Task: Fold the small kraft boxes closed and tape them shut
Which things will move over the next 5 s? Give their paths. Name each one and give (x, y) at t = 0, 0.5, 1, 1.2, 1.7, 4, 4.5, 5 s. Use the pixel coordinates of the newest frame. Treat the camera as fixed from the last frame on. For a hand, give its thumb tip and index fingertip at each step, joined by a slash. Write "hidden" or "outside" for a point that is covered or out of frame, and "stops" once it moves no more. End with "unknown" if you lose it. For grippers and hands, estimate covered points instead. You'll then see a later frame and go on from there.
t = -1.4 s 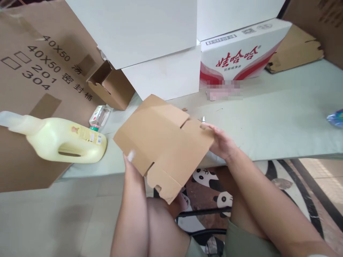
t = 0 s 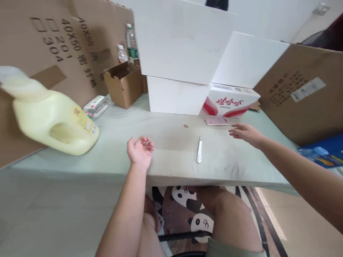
small kraft box: (124, 84) (124, 84) (122, 95) (121, 101) (126, 116) (163, 135) (173, 127) (181, 138)
left hand: (133, 135)/(142, 140) (111, 140)/(119, 140) (106, 139)/(111, 139) (101, 144)/(105, 145) (113, 139)/(118, 139) (130, 139)/(136, 134) (153, 137)/(162, 137) (165, 147)/(163, 147)
right hand: (228, 131)/(230, 127) (139, 110)/(135, 105) unknown

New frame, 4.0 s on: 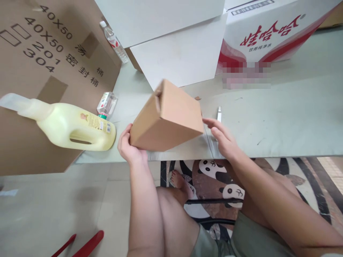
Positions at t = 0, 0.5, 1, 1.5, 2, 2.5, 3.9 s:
small kraft box: (167, 118) (175, 105) (185, 118) (180, 127) (181, 127) (179, 126) (178, 122)
white utility knife: (219, 116) (219, 116) (219, 116) (219, 116) (230, 117) (223, 146) (207, 110)
left hand: (130, 132)/(135, 125) (152, 124)/(166, 120) (171, 131)/(170, 131) (162, 128)/(166, 118) stops
right hand: (210, 128)/(201, 120) (196, 147)/(190, 122) (199, 140)/(192, 134) (214, 125)/(216, 117) (224, 122)/(221, 112) (213, 142)/(203, 140) (213, 135)/(208, 124)

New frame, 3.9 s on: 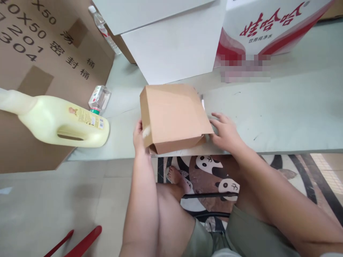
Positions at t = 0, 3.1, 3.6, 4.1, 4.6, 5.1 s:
small kraft box: (174, 118) (174, 125) (333, 100) (322, 64) (314, 38) (314, 38)
right hand: (209, 131)/(205, 119) (220, 121)/(216, 115) outside unknown

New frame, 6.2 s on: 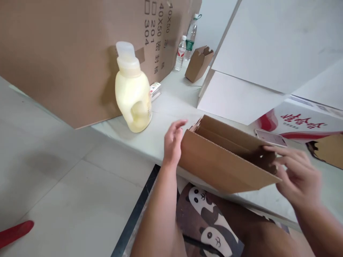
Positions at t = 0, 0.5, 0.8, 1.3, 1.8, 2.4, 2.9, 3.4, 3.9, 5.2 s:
small kraft box: (229, 157) (236, 156) (240, 156) (237, 159) (224, 134) (232, 139) (236, 148) (222, 148) stops
white utility knife: (242, 153) (242, 153) (242, 153) (242, 153) (242, 153) (242, 153) (242, 153) (246, 154) (242, 159) (292, 195)
left hand: (179, 129)/(186, 124) (224, 136)/(225, 136) (231, 139)/(230, 134) (232, 145)/(235, 141) (198, 132)/(201, 128) (217, 134)/(218, 137) (214, 139)/(208, 137) (229, 143)/(232, 138) stops
right hand: (271, 166)/(271, 173) (274, 162)/(262, 153) (280, 169)/(295, 155) (282, 171)/(276, 165) (267, 169)/(257, 153) (279, 183)/(290, 158) (262, 174)/(266, 158) (262, 163)/(258, 154) (258, 164)/(247, 157) (294, 184)/(288, 184)

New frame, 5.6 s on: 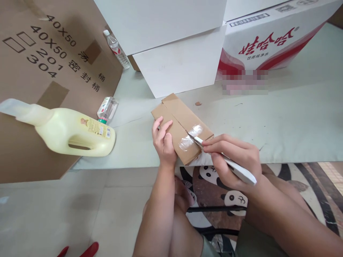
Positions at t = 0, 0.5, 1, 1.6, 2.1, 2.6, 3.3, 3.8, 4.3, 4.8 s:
small kraft box: (182, 128) (179, 129) (180, 121) (186, 120) (193, 128) (181, 133) (240, 114) (277, 82) (318, 47) (318, 47)
white utility knife: (225, 160) (275, 167) (223, 118) stops
left hand: (165, 133)/(172, 123) (161, 133)/(166, 122) (149, 128)/(153, 128) (156, 130)/(154, 125) (156, 131)/(154, 126) (148, 131)/(152, 134) (136, 131)/(144, 136) (141, 124)/(148, 134) (136, 130)/(141, 135) (124, 137)/(133, 133)
right hand: (215, 152)/(205, 158) (269, 153)/(246, 156) (208, 141)/(208, 130) (207, 136)/(208, 125) (234, 122)/(234, 131) (227, 122)/(227, 123) (289, 130)/(289, 132) unknown

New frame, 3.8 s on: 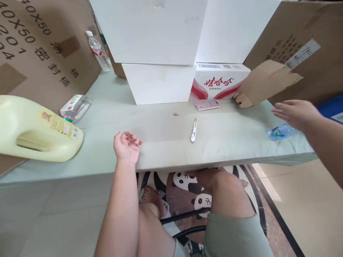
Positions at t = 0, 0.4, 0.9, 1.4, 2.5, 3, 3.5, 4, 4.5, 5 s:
small kraft box: (227, 108) (244, 92) stops
small kraft box: (117, 67) (117, 67) (117, 67) (117, 67) (106, 67) (100, 67) (138, 118) (153, 136) (160, 133) (165, 136)
left hand: (125, 125)/(131, 135) (118, 131)/(123, 136) (103, 137)/(114, 134) (82, 143)/(92, 128) (92, 128)/(101, 130) (88, 131)/(95, 132) (61, 154)/(74, 153) (103, 143)/(113, 130) (119, 131)/(131, 133) (138, 135)/(125, 123)

